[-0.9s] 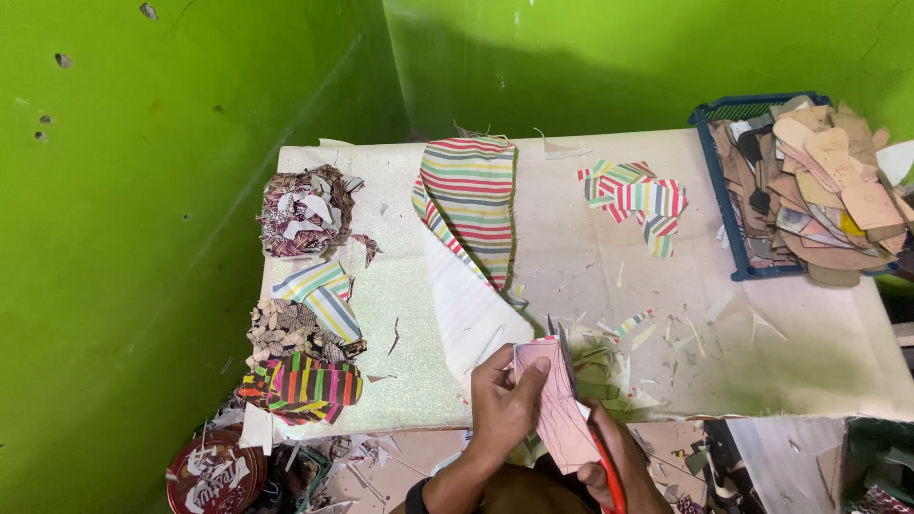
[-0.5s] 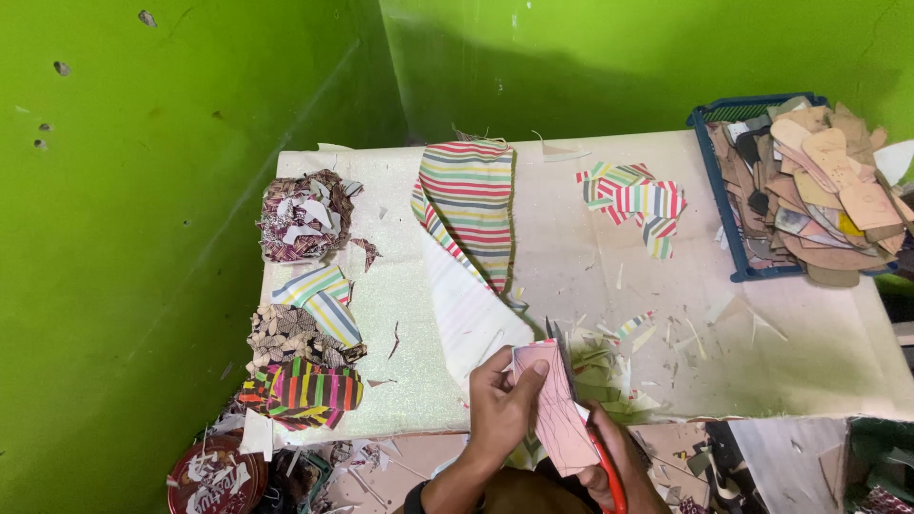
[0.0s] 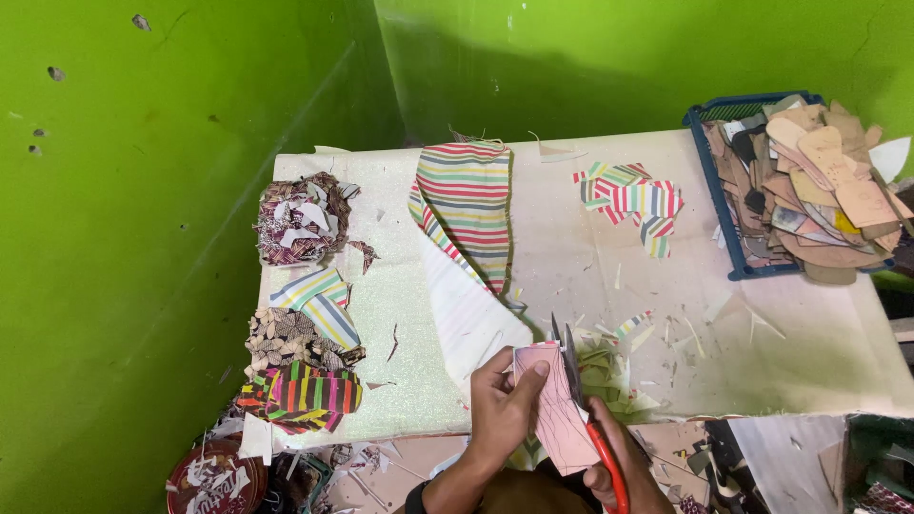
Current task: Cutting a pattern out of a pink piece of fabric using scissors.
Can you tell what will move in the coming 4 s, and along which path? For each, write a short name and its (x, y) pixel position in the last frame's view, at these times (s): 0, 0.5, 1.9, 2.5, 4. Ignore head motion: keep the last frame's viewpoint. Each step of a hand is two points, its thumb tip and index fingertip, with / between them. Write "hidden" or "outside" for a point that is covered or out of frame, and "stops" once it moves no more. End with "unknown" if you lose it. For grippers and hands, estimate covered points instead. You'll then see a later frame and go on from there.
scissors with red and yellow handles: (584, 410) (583, 409) (631, 341) (618, 321) (626, 333)
pink pattern piece with striped fabric backing: (557, 410) (555, 412) (545, 369) (586, 372) (584, 360)
left hand: (543, 365)/(547, 368) (544, 364)/(547, 370) (522, 336)/(527, 329) (575, 335)/(560, 323) (561, 323)/(568, 321)
right hand: (595, 467)/(592, 403) (591, 469)/(596, 402) (617, 364)/(639, 359) (633, 347)/(640, 320) (611, 312)/(604, 299)

